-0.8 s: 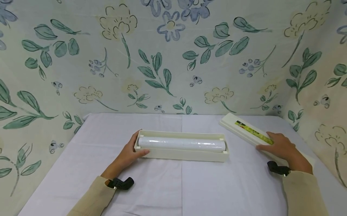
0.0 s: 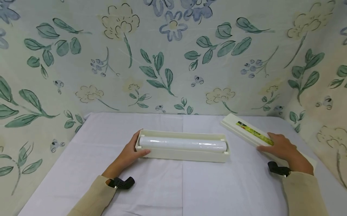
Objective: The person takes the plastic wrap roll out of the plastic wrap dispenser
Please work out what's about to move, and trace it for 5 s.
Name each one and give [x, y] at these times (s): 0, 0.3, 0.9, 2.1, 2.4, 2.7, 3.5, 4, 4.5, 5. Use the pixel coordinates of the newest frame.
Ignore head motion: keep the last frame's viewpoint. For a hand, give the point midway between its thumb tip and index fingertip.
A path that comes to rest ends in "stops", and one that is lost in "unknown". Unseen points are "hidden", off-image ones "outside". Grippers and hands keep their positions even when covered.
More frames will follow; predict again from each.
right hand: [267, 141] [267, 140] [266, 138] [260, 131] [259, 130] [257, 129] [254, 127] [250, 127] [246, 127] [241, 129]

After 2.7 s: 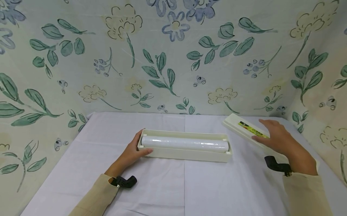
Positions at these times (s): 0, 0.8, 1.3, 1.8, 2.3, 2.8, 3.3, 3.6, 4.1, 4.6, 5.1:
right hand: [260, 129] [256, 128] [252, 127] [248, 128] [243, 129] [239, 130] [237, 130] [235, 131] [229, 134] [225, 136] [223, 137]

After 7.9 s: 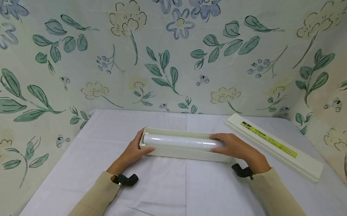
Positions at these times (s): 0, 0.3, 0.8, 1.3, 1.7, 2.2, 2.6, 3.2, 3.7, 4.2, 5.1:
right hand: [212, 145] [212, 145] [211, 145] [212, 146] [211, 146] [211, 144] [211, 143] [212, 142] [213, 142] [212, 142] [219, 140]

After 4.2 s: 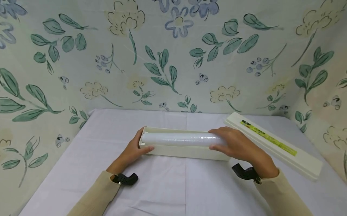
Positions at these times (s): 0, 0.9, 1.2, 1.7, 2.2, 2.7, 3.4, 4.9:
white plastic wrap roll: [187, 139] [191, 138] [194, 137] [198, 133] [202, 129] [207, 126] [213, 124] [221, 123]
right hand: [212, 141] [218, 139] [220, 138] [227, 136] [233, 133] [238, 132] [242, 129] [249, 129]

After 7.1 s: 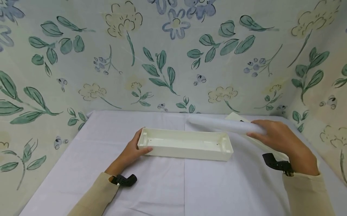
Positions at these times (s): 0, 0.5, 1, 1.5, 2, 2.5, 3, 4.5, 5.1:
right hand: [253, 130] [254, 130] [256, 130] [255, 130] [253, 130] [252, 130] [252, 133] [250, 139] [250, 141]

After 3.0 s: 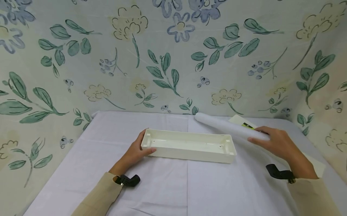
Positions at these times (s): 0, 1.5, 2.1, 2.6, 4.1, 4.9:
white plastic wrap roll: [232, 128] [230, 131] [230, 132] [230, 133] [230, 135] [230, 136]
right hand: [255, 135] [254, 142] [253, 143] stops

